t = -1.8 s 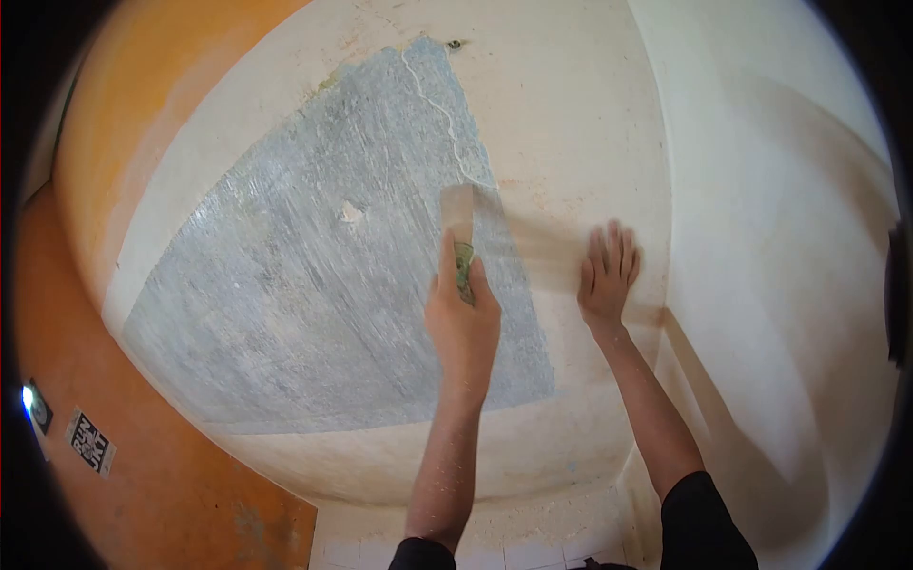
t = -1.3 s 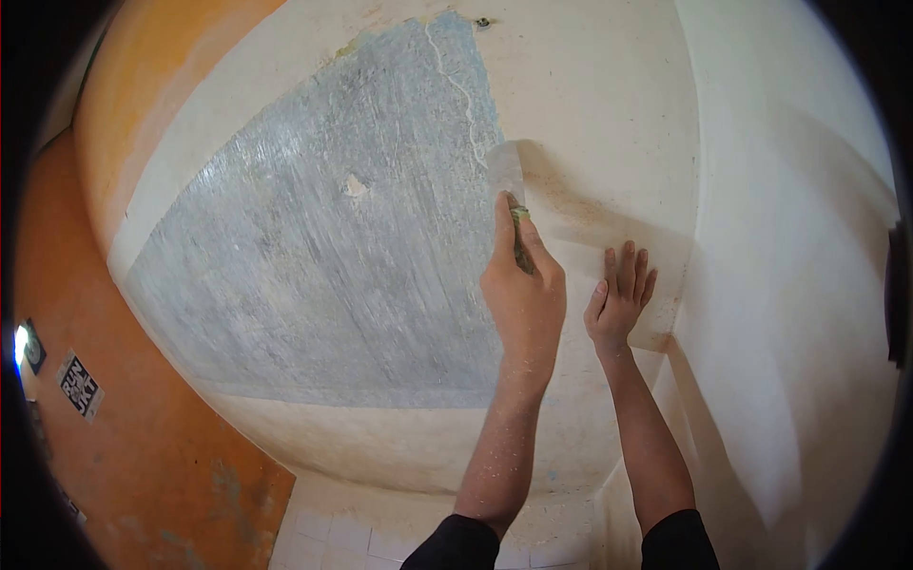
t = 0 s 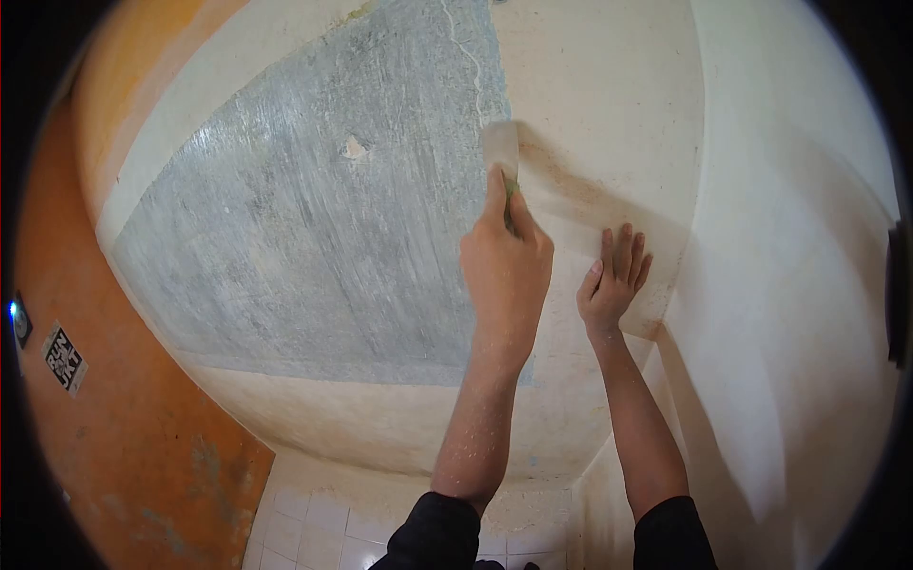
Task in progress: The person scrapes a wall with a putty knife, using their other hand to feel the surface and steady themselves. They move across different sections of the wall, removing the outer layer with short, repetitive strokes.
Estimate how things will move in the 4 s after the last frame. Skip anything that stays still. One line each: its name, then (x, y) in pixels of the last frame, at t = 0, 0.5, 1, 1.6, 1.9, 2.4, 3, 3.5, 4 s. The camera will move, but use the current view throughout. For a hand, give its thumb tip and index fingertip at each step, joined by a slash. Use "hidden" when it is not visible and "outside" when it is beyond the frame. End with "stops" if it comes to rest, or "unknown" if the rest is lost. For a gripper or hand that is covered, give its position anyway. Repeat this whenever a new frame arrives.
putty knife with green handle: (506, 177) (500, 155) (495, 155) (492, 126) (495, 122) (491, 116) (499, 89) (514, 100) (518, 84)
left hand: (514, 197)/(496, 175) (508, 180)/(490, 158) (506, 172)/(486, 151) (502, 160)/(489, 143) (501, 144)/(485, 120) (497, 140)/(484, 122) (513, 115)/(494, 102) (528, 116)/(502, 105) (542, 88)/(500, 81)

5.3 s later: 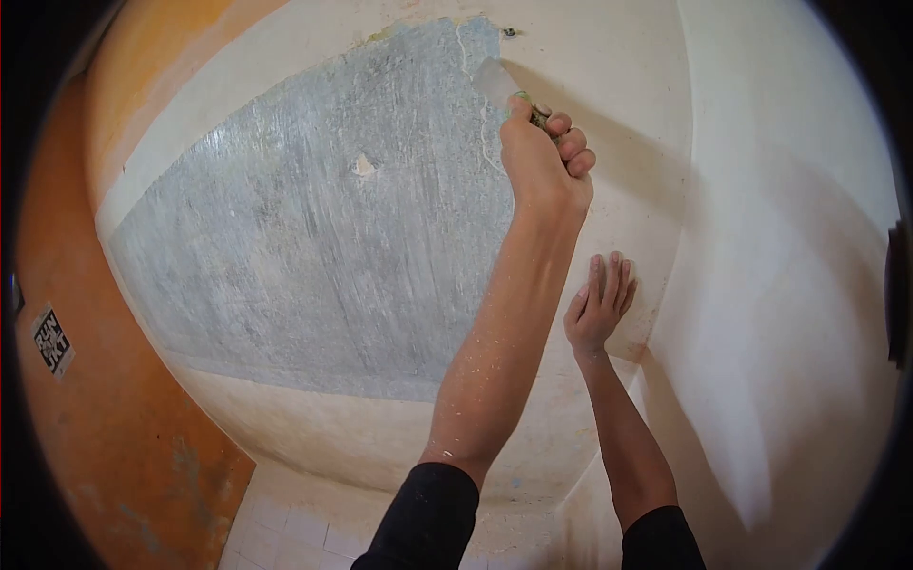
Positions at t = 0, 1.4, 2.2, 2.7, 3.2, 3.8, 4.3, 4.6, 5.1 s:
putty knife with green handle: (521, 101) (524, 99) (492, 95) (491, 103) (477, 67) (473, 79) (478, 66) (469, 64) (470, 60)
left hand: (523, 104)/(546, 115) (534, 106)/(545, 112) (498, 99)/(517, 109) (490, 106)/(510, 117) (474, 66)/(488, 74) (474, 76)/(481, 86) (482, 65)/(492, 77) (481, 70)/(489, 82) (470, 61)/(474, 71)

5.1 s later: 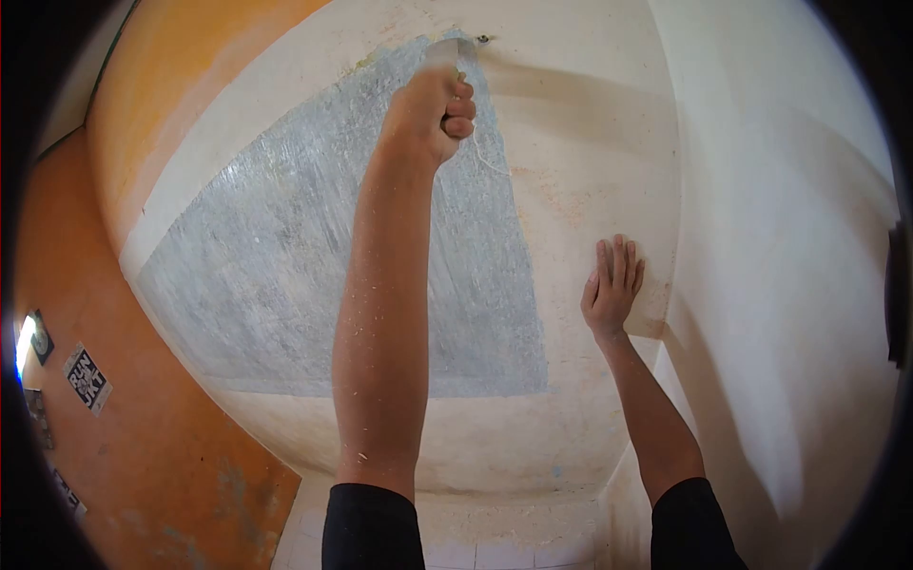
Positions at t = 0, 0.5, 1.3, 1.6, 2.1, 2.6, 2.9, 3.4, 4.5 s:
putty knife with green handle: (447, 74) (450, 75) (456, 106) (457, 95) (457, 95) (456, 73) (455, 87) (457, 109) (462, 99)
left hand: (447, 75)/(452, 84) (458, 76)/(468, 83) (469, 108)/(477, 120) (468, 92)/(477, 109) (468, 91)/(475, 105) (468, 79)/(477, 92) (466, 93)/(474, 108) (470, 108)/(477, 123) (469, 86)/(482, 119)

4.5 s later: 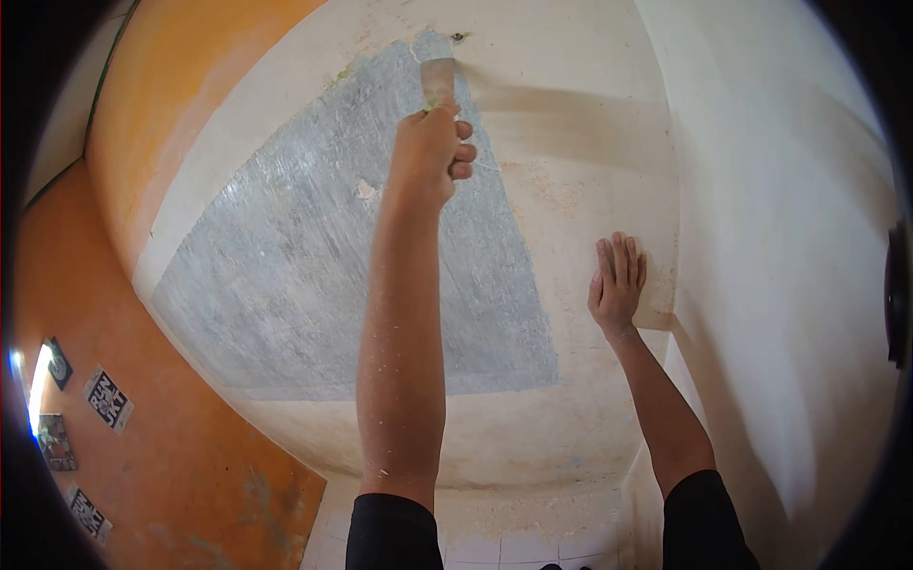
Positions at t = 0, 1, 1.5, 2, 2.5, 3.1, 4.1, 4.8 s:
putty knife with green handle: (438, 101) (448, 105) (430, 153) (472, 266) (477, 237) (474, 210) (487, 220) (499, 301)
left hand: (443, 87)/(460, 119) (452, 100)/(464, 111) (416, 152)/(450, 158) (454, 274)/(492, 274) (460, 250)/(489, 253) (458, 228)/(487, 222) (470, 232)/(503, 228) (480, 308)/(512, 311)
right hand: (600, 271)/(601, 242) (599, 272)/(600, 243) (600, 273)/(600, 243) (591, 284)/(607, 250) (574, 346)/(609, 316) (571, 352)/(608, 320) (574, 358)/(608, 319) (573, 360)/(606, 322)

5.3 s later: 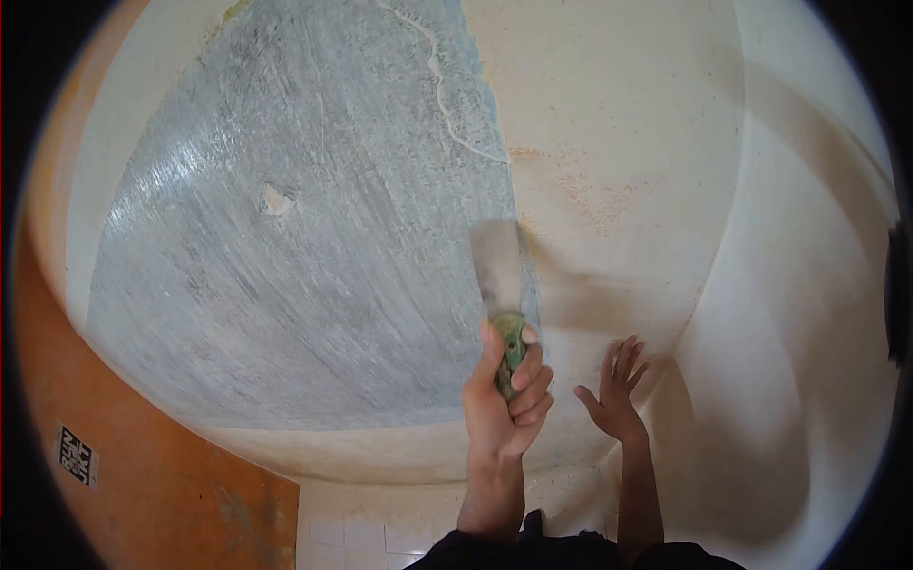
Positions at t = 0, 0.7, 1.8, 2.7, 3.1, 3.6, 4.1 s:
putty knife with green handle: (505, 313) (493, 361) (453, 318) (440, 310) (432, 306) (432, 336) (441, 337)
left hand: (475, 327)/(529, 333) (470, 376)/(514, 379) (427, 335)/(476, 334) (415, 330)/(463, 331) (407, 325)/(457, 323) (408, 354)/(450, 355) (417, 354)/(466, 353)

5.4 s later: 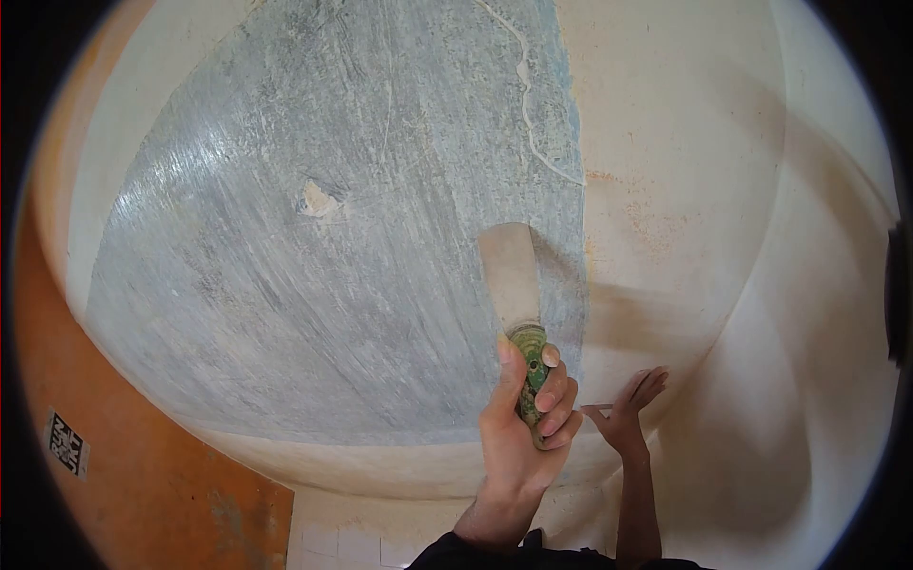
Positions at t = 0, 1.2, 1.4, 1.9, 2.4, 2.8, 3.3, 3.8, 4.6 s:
putty knife with green handle: (524, 328) (488, 256) (488, 259) (486, 259) (484, 262) (476, 253) (559, 283) (590, 257) (623, 211)
left hand: (493, 347)/(551, 354) (449, 286)/(514, 297) (447, 282)/(515, 290) (451, 281)/(519, 285) (444, 277)/(512, 284) (433, 274)/(500, 288) (517, 297)/(584, 316) (550, 274)/(621, 295) (591, 227)/(651, 249)

